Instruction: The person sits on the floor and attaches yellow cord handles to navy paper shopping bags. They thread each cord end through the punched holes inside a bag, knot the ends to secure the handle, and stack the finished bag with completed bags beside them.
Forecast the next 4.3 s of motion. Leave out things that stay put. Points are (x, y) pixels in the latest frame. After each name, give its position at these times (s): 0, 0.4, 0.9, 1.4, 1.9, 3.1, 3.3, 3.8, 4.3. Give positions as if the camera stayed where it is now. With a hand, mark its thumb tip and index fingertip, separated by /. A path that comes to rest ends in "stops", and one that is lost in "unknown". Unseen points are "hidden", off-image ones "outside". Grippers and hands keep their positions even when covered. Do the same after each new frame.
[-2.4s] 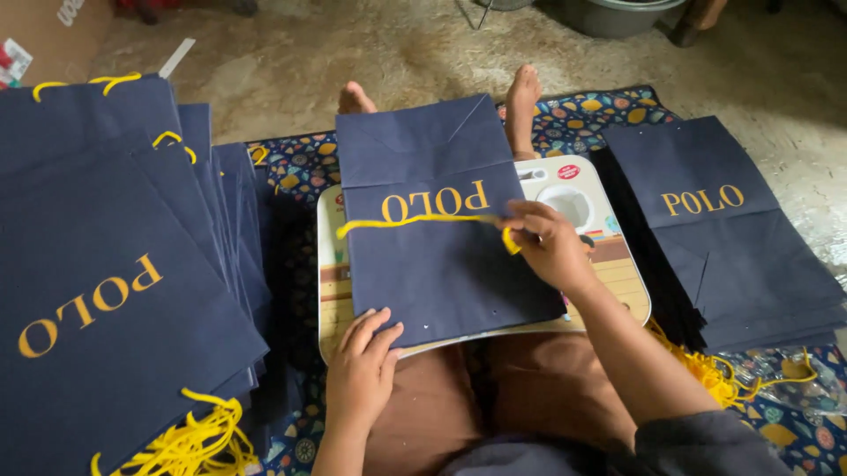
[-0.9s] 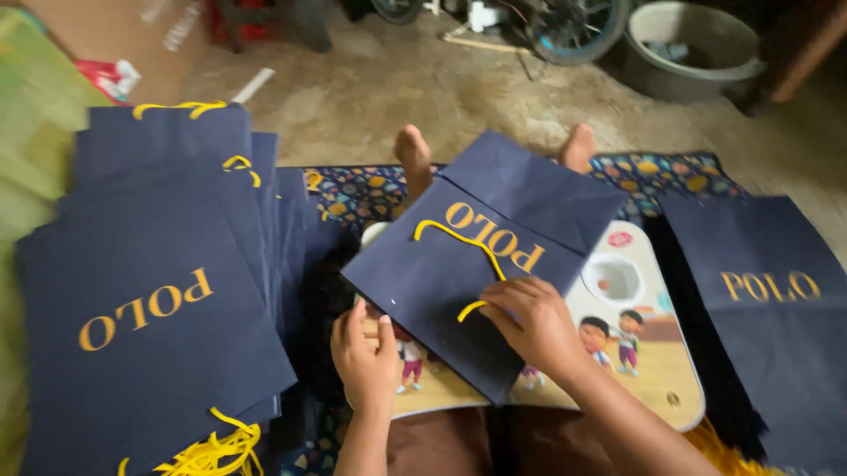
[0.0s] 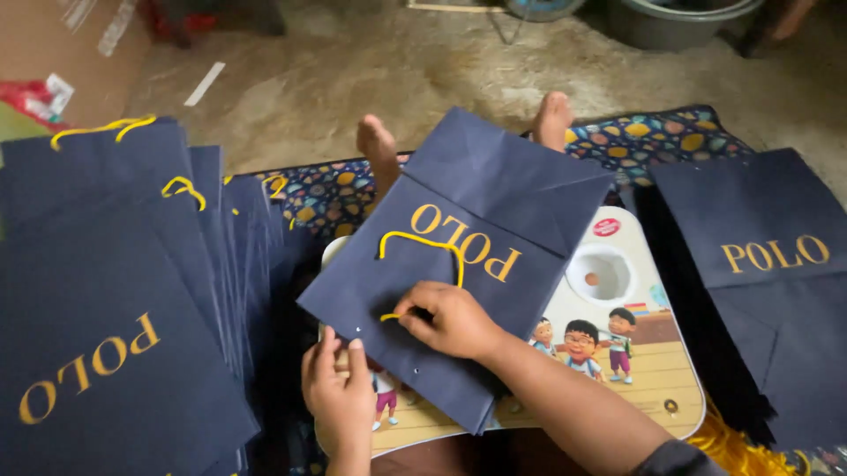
navy POLO paper bag: (457, 262) (475, 264) (482, 261) (474, 256) (456, 252) (477, 254) (481, 255) stops
yellow cord: (457, 251) (471, 251) (474, 247) (482, 246) (476, 242) stops
small metal awl: hidden hidden hidden hidden (624, 323) (386, 304) (391, 301) (389, 311) (393, 303)
left hand: (355, 347)/(334, 330) (368, 332)/(350, 309) (391, 319)/(362, 292) (375, 320)/(369, 305) (364, 329)/(360, 307) (385, 323)/(376, 300) (388, 319)/(379, 298) (390, 322)/(381, 297) (397, 320)/(390, 296)
right hand: (409, 321)/(404, 316) (422, 313)/(418, 306) (421, 314)/(419, 302) (420, 321)/(420, 305) (634, 336)/(632, 319) (399, 308)/(395, 302) (403, 307)/(400, 299) (398, 313)/(399, 308) (401, 318)/(381, 304)

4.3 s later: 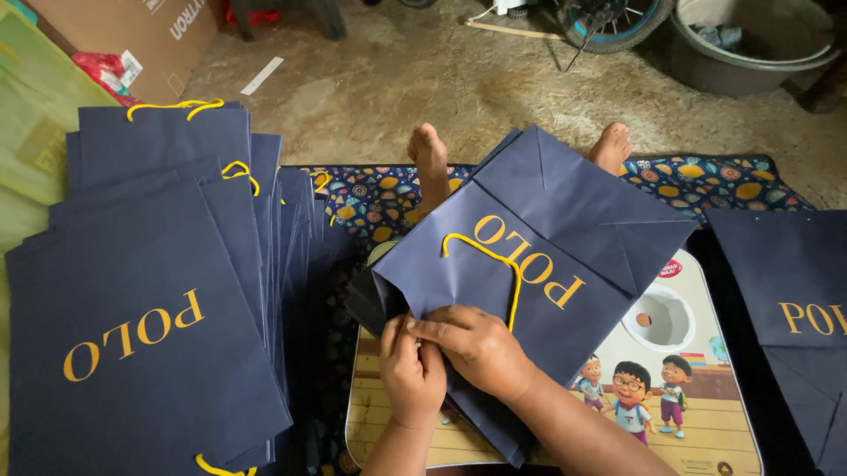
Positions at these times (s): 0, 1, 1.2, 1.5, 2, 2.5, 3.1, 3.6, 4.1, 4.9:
navy POLO paper bag: (525, 280) (527, 280) (527, 281) (528, 279) (527, 280) (530, 279) (534, 278) (532, 281) (523, 282) (502, 284)
small metal awl: (425, 323) (433, 307) (429, 312) (427, 314) (428, 319) hidden hidden hidden (489, 310) (693, 381)
left hand: (426, 339)/(421, 314) (424, 331)/(412, 306) (424, 331)/(413, 307) (422, 331)/(411, 306) (421, 331)/(420, 310) (422, 334)/(420, 312) (420, 335)/(417, 311) (418, 330)/(416, 310) (411, 331)/(412, 317) (402, 334)/(403, 329)
right hand: (432, 339)/(414, 324) (446, 311)/(441, 304) (442, 316)/(439, 312) (444, 318)/(438, 313) (438, 326)/(436, 318) (430, 334)/(429, 326) (432, 336)/(431, 324) (431, 329)/(434, 322) (509, 320)/(505, 311) (562, 348)/(562, 341)

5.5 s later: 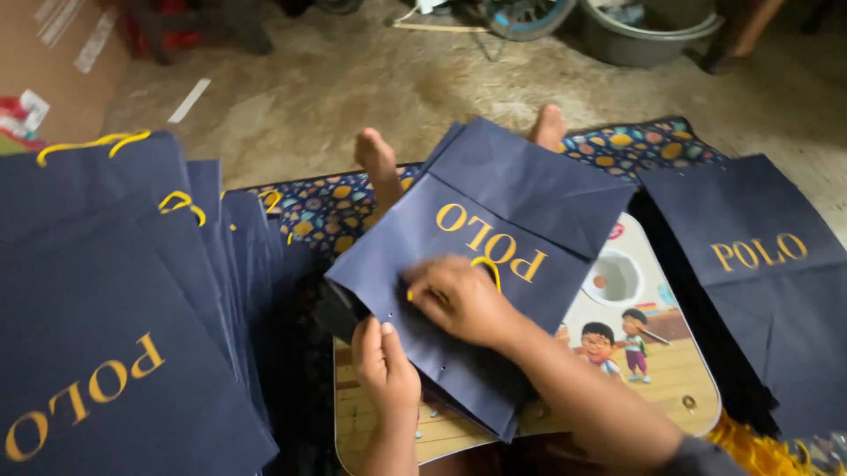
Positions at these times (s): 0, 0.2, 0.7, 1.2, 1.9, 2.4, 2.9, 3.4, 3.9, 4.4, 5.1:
navy POLO paper bag: (482, 266) (491, 263) (494, 260) (497, 261) (498, 263) (493, 263) (496, 262) (492, 261) (491, 263) (512, 245) (519, 250)
yellow cord: (490, 264) (493, 281) (494, 284) (497, 287) (500, 294) (497, 296) (495, 291) (497, 292) (496, 293) (387, 288) (411, 279)
left hand: (391, 329)/(387, 313) (394, 325)/(386, 310) (389, 327)/(396, 319) (397, 327)/(403, 318) (398, 329)/(402, 318) (399, 328)/(399, 319) (405, 330)/(394, 314) (401, 311)/(400, 306) (392, 316)/(398, 312) (379, 329)/(367, 331) (405, 322)/(393, 315)
right hand: (420, 297)/(418, 293) (413, 313)/(409, 310) (414, 312)/(410, 308) (419, 315)/(419, 308) (419, 314)/(419, 310) (410, 324)/(412, 303) (410, 338)/(406, 303) (421, 309)/(412, 281) (422, 305)/(416, 282) (427, 287)/(428, 274) (439, 303)/(446, 292)

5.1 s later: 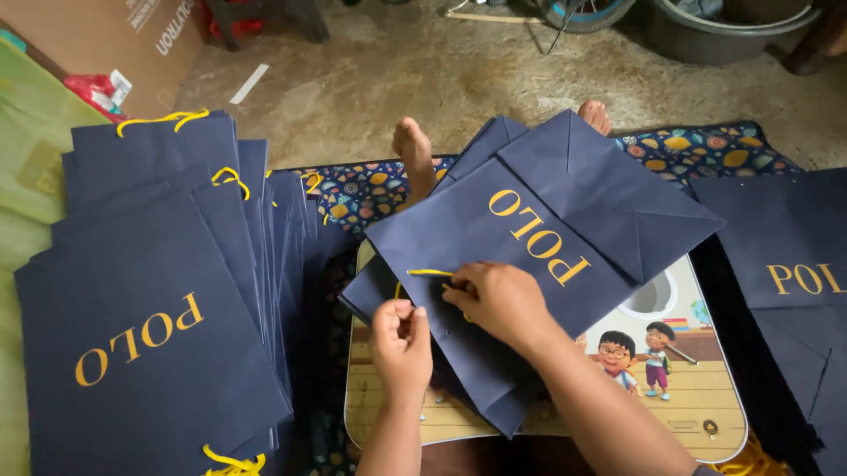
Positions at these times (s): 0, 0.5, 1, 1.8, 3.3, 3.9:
yellow cord: (431, 272) (428, 268) (428, 265) (434, 247) (434, 256) (428, 257)
left hand: (421, 313)/(410, 304) (410, 308)/(395, 292) (422, 319)/(416, 310) (429, 326)/(437, 304) stops
right hand: (455, 297)/(463, 287) (444, 322)/(444, 317) (441, 326)/(440, 319) (444, 322)/(442, 299) (443, 312)/(444, 286) (444, 313)/(449, 287)

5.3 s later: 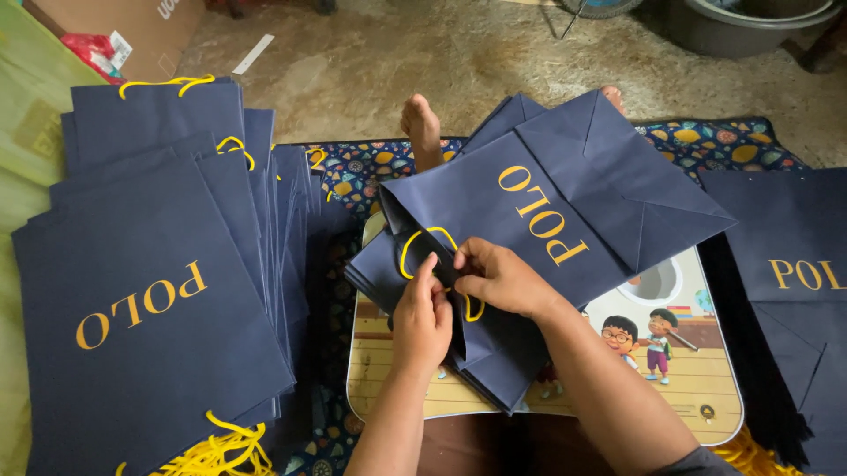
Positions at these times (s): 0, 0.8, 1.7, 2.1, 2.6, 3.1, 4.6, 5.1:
yellow cord: (442, 233) (432, 266) (440, 242) stops
left hand: (439, 297)/(435, 255) (353, 303)/(320, 298) (423, 297)/(438, 315) (432, 298)/(432, 297) (435, 303)/(433, 291) (431, 300)/(422, 285) (432, 299)/(427, 297) (395, 297)/(396, 301)
right hand: (461, 287)/(457, 270) (454, 293)/(455, 272) (435, 315)/(428, 307) (438, 293)/(431, 282) (439, 292)/(436, 287) (440, 289)/(437, 290) (438, 309)/(431, 298) (434, 305)/(434, 301)

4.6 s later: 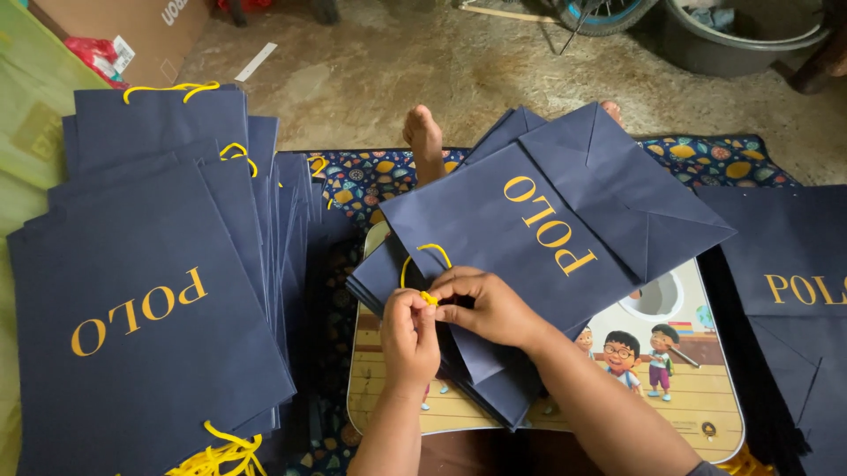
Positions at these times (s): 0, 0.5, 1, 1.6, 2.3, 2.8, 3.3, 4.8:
left hand: (432, 305)/(427, 302) (395, 302)/(396, 306) (405, 296)/(401, 289) (441, 298)/(412, 275) (420, 300)/(393, 290) (441, 298)/(418, 278) (446, 298)/(439, 290) (461, 304)/(438, 304)
right hand: (438, 315)/(431, 304) (434, 311)/(434, 307) (434, 316)/(434, 312) (436, 312)/(434, 310) (436, 309)/(435, 306) (440, 304)/(430, 295) (438, 303)/(437, 297) (438, 297)/(439, 298)

